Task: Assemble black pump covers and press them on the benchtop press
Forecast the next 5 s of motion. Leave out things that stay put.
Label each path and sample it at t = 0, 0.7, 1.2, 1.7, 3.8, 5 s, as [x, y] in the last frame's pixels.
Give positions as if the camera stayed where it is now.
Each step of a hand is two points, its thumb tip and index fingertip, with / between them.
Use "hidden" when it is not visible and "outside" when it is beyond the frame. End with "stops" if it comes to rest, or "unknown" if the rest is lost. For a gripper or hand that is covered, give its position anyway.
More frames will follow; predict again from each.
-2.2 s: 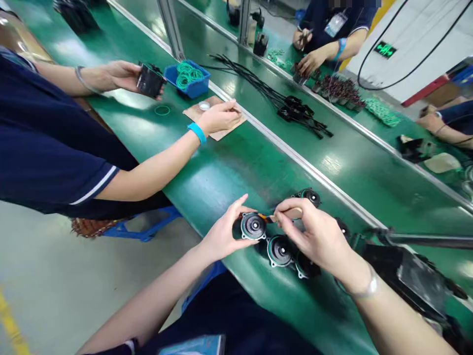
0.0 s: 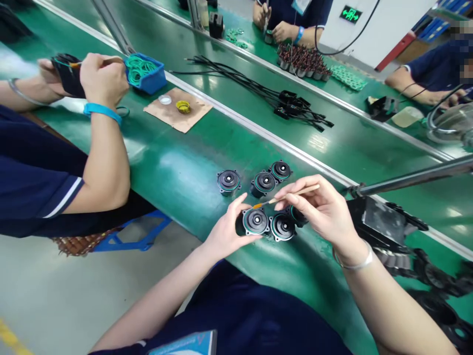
small wooden-handled brush: [285, 197] [259, 205] [269, 246] [232, 236] hidden [178, 93]
black pump housing with green seal: [254, 221] [245, 227] [244, 230] [247, 230] [225, 198] [225, 198]
left hand: [259, 239]/[244, 196] [248, 244]/[237, 196] [250, 243]/[225, 206] [244, 235]/[228, 205] [282, 244]/[277, 200] [65, 99]/[84, 109]
right hand: [292, 201]/[293, 193] [262, 208]/[261, 201] [268, 250]/[271, 248] [234, 276]/[231, 267] unknown

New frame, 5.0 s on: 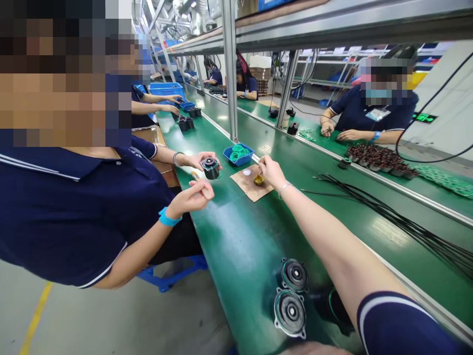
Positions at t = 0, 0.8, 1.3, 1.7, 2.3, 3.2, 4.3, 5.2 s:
small wooden-handled brush: [261, 175] [273, 176] [272, 179] [328, 174] outside outside outside hidden
black pump housing with green seal: hidden hidden hidden outside outside outside outside [323, 256]
left hand: [201, 182]/[206, 186] [197, 226]/[214, 218] [263, 325]/[281, 282] outside outside outside outside [326, 269]/[331, 232]
right hand: [257, 162]/[260, 166] [285, 162]/[280, 166] [286, 167]/[281, 172] [355, 162]/[345, 163] outside outside unknown

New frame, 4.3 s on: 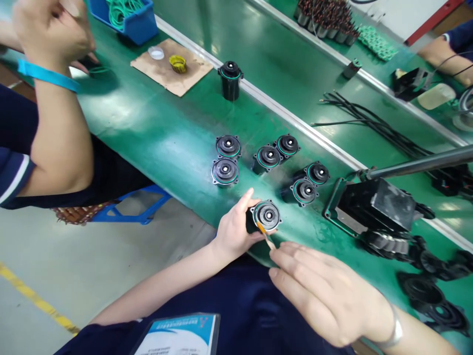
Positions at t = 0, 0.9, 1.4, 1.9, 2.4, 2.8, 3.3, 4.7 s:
small wooden-handled brush: [269, 241] [353, 199] [366, 165] [299, 178] [297, 178] [307, 212] [292, 232] [403, 203]
black pump housing with green seal: [265, 216] [251, 121] stops
black pump housing with green seal: [268, 158] [268, 158] [271, 164] [269, 205] [269, 206] [272, 207] [273, 209] [258, 140]
left hand: [273, 233]/[249, 188] [253, 131]/[257, 95] [265, 180]/[287, 143] [271, 223]/[265, 171] [270, 221]/[264, 172] [276, 220]/[259, 176] [275, 221]/[259, 180] [287, 150]/[308, 133]
right hand: [291, 290]/[274, 273] [353, 217]/[360, 206] [369, 173]/[380, 159] [309, 182]/[301, 180] [302, 183]/[296, 176] [309, 227]/[312, 215] [293, 257]/[293, 247] [382, 213]/[395, 199]

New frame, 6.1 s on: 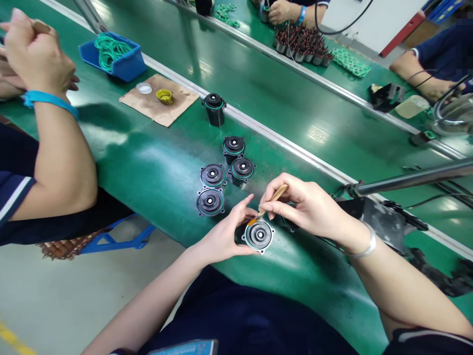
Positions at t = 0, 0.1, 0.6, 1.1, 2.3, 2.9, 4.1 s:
small wooden-handled brush: [269, 204] [271, 207] [299, 253] [266, 262] hidden [300, 219] [321, 242]
black pump housing with green seal: [258, 235] [257, 234] [261, 238] [261, 240] hidden [249, 191] [249, 191]
black pump housing with green seal: [293, 215] [293, 215] [293, 215] [293, 215] [293, 215] [274, 237] [273, 240]
left hand: [260, 255]/[252, 196] [259, 254]/[250, 195] [266, 249]/[244, 208] [268, 249]/[243, 211] [261, 209]/[272, 173] [271, 257]/[271, 202] [276, 254]/[261, 207]
right hand: [268, 209]/[268, 201] [272, 214]/[271, 204] [292, 257]/[297, 250] [266, 292]/[272, 289] unknown

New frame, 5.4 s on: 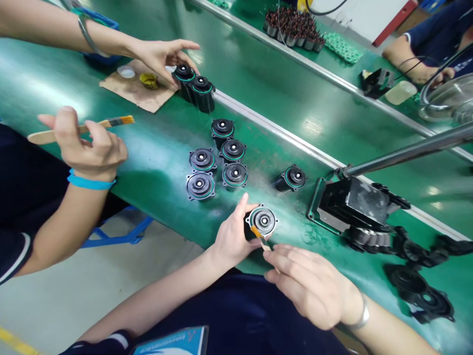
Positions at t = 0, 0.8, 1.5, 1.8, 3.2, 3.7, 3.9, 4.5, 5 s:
small wooden-handled brush: [265, 245] [301, 216] [357, 217] [330, 223] [319, 251] [268, 250] [270, 256] [296, 253] [335, 240]
black pump housing with green seal: [262, 222] [253, 219] [232, 192] stops
black pump housing with green seal: [293, 178] [293, 178] [298, 181] [278, 234] [271, 236] [272, 237] [273, 237] [268, 234] [283, 229]
left hand: [270, 237]/[243, 194] [257, 230]/[254, 187] [300, 193]/[296, 151] [280, 255]/[281, 194] [276, 247]/[261, 208] [281, 246]/[261, 212] [284, 249]/[261, 210] [278, 249]/[261, 202] [280, 237]/[301, 203]
right hand: [281, 282]/[270, 267] [315, 257]/[308, 249] [361, 227]/[381, 225] [340, 230]/[349, 223] [312, 255]/[325, 249] [272, 294]/[276, 281] [280, 298]/[276, 280] [317, 301]/[319, 294] [338, 255]/[336, 253]

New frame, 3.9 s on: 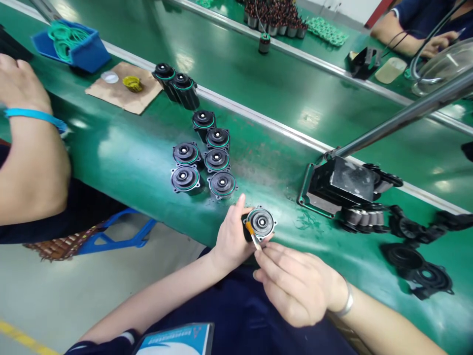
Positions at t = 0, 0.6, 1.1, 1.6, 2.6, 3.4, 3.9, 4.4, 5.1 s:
small wooden-handled brush: [255, 240] [281, 236] [318, 219] [336, 139] hidden hidden [146, 105] stops
black pump housing with green seal: [222, 183] [222, 183] [222, 183] [222, 183] hidden [218, 181] [227, 191] [284, 214] [303, 235]
black pump housing with green seal: [260, 223] [256, 221] [271, 216] hidden hidden [238, 158] stops
black plastic pump cover: [404, 257] [404, 257] [404, 257] hidden hidden [434, 282] [356, 260] [359, 264] [356, 242]
left hand: [271, 234]/[241, 195] [266, 234]/[243, 188] [267, 222]/[282, 185] [239, 157]/[245, 130] [160, 170]/[164, 173] [242, 195]/[227, 156] [243, 208]/[237, 176] [303, 235]/[296, 196] [320, 256]/[321, 222]
right hand: [263, 278]/[258, 260] [299, 278]/[300, 270] [321, 232]/[317, 230] [331, 154]/[338, 140] [106, 124]/[114, 107] [435, 282]/[446, 271] [348, 277]/[358, 267] [351, 271]/[365, 265] [364, 250]/[361, 232]

